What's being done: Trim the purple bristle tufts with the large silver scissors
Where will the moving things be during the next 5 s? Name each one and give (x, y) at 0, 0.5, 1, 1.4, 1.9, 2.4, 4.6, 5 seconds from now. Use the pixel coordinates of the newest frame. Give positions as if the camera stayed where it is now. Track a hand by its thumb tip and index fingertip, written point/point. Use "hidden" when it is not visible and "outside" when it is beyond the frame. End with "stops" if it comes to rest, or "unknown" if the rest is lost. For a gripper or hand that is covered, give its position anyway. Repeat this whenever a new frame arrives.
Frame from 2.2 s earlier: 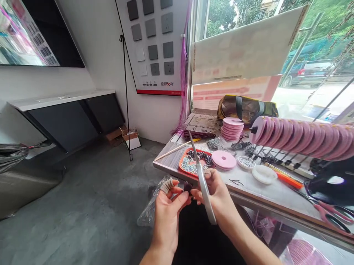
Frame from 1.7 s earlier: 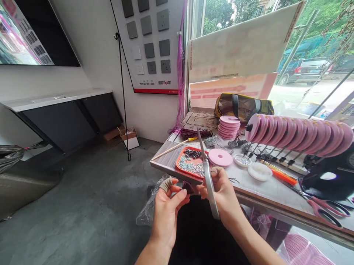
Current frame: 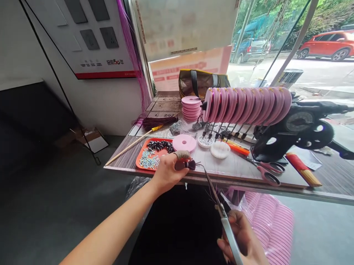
large silver scissors: (225, 219) (230, 223) (231, 224) (227, 225) (214, 243) (210, 247) hidden hidden
purple bristle tuft with white stem: (191, 165) (194, 165) (197, 166) (197, 166) (196, 165) (196, 165) (114, 243) (102, 260)
left hand: (188, 169)/(193, 160) (192, 167)/(194, 159) (195, 168)/(195, 160) (195, 167)/(194, 159) (194, 167)/(194, 158) (194, 167)/(193, 158) (115, 251)/(111, 241) (100, 263)/(97, 259)
right hand: (218, 232)/(229, 225) (222, 237)/(235, 229) (223, 240)/(236, 230) (219, 240)/(233, 232) (209, 262)/(222, 252) outside/(216, 254) unknown

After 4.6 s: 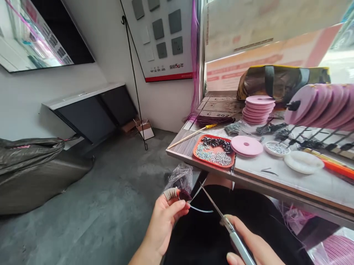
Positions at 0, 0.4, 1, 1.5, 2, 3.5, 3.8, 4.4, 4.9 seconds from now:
large silver scissors: hidden hidden (174, 242) (174, 242) (174, 247) (171, 249) (172, 249) (168, 253) (164, 248)
purple bristle tuft with white stem: (185, 197) (173, 204) (148, 221) (149, 222) (147, 227) (145, 234) (144, 233) (139, 230) (139, 228)
left hand: (187, 201)/(182, 194) (174, 205)/(169, 203) (147, 222)/(141, 214) (148, 224)/(143, 215) (146, 227)/(141, 219) (145, 232)/(140, 221) (145, 233)/(140, 222) (141, 230)/(133, 220) (139, 229)/(132, 219)

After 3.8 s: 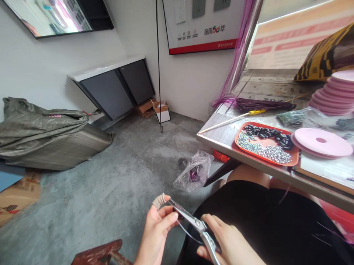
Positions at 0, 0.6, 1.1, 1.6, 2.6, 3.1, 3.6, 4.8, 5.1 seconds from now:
large silver scissors: (203, 230) (201, 235) (197, 229) (206, 219) (212, 216) (236, 212) (311, 209) (274, 206) (271, 198)
purple bristle tuft with white stem: (176, 211) (170, 207) (169, 204) (171, 202) (173, 196) (177, 194) (192, 186) (237, 210) (233, 203)
left hand: (178, 212)/(169, 199) (172, 208)/(161, 195) (169, 206)/(159, 194) (172, 204)/(159, 191) (171, 201)/(165, 192) (174, 199)/(172, 192) (189, 190)/(195, 190) (247, 218)/(233, 211) (234, 205)/(212, 183)
right hand: (198, 247)/(204, 235) (196, 259)/(198, 235) (194, 258)/(200, 246) (197, 242)/(200, 237) (209, 232)/(206, 227) (231, 223)/(221, 210) (310, 212)/(275, 200) (249, 215)/(248, 198) (246, 208)/(249, 193)

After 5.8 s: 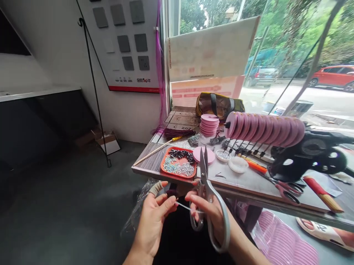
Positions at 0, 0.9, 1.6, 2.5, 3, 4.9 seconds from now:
large silver scissors: (207, 187) (196, 209) (199, 220) (193, 232) (192, 223) (194, 221)
purple bristle tuft with white stem: (173, 200) (164, 236) (167, 244) (160, 259) (165, 252) (173, 232)
left hand: (177, 196)/(165, 184) (167, 223)/(166, 222) (167, 254)/(175, 234) (178, 249)/outside (164, 228)/(167, 251) (173, 229)/(170, 224)
right hand: (191, 193)/(193, 184) (181, 228)/(185, 211) (180, 239)/(187, 217) (175, 262)/(181, 230) (173, 244)/(183, 219) (172, 238)/(183, 214)

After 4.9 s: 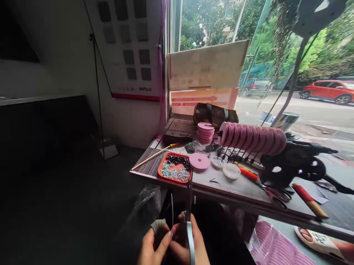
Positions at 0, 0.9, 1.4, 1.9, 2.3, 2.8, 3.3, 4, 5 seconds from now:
large silver scissors: (189, 222) (193, 227) (187, 226) (176, 234) (167, 242) (165, 242) outside outside outside
purple bristle tuft with white stem: (169, 233) (168, 244) (161, 242) (149, 254) outside outside outside outside outside
left hand: (169, 229)/(165, 226) (174, 246)/(163, 229) (161, 252)/(161, 236) (152, 256)/(157, 251) outside/(154, 264) outside outside outside outside
right hand: (167, 238)/(179, 216) (172, 244)/(182, 223) (169, 237)/(176, 222) unknown

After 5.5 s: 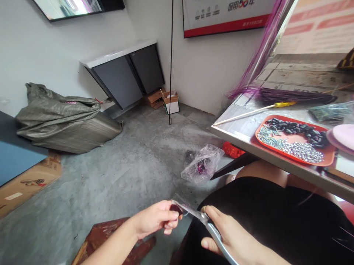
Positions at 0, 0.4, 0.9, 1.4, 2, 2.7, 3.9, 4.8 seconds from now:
large silver scissors: (207, 222) (204, 224) (205, 226) (206, 227) (206, 226) (207, 228) (209, 227) (205, 229)
left hand: (182, 218)/(180, 219) (183, 221)/(183, 219) (184, 220)/(183, 216) (186, 220)/(184, 219) (184, 222)/(184, 218) (186, 225)/(184, 220) (184, 223)/(184, 222) (182, 229)/(179, 223)
right hand: (200, 242)/(206, 229) (199, 248)/(199, 223) (199, 245)/(206, 231) (201, 243)/(210, 234) (199, 246)/(203, 227) (202, 243)/(208, 235) (203, 246)/(204, 226) (199, 247)/(204, 230)

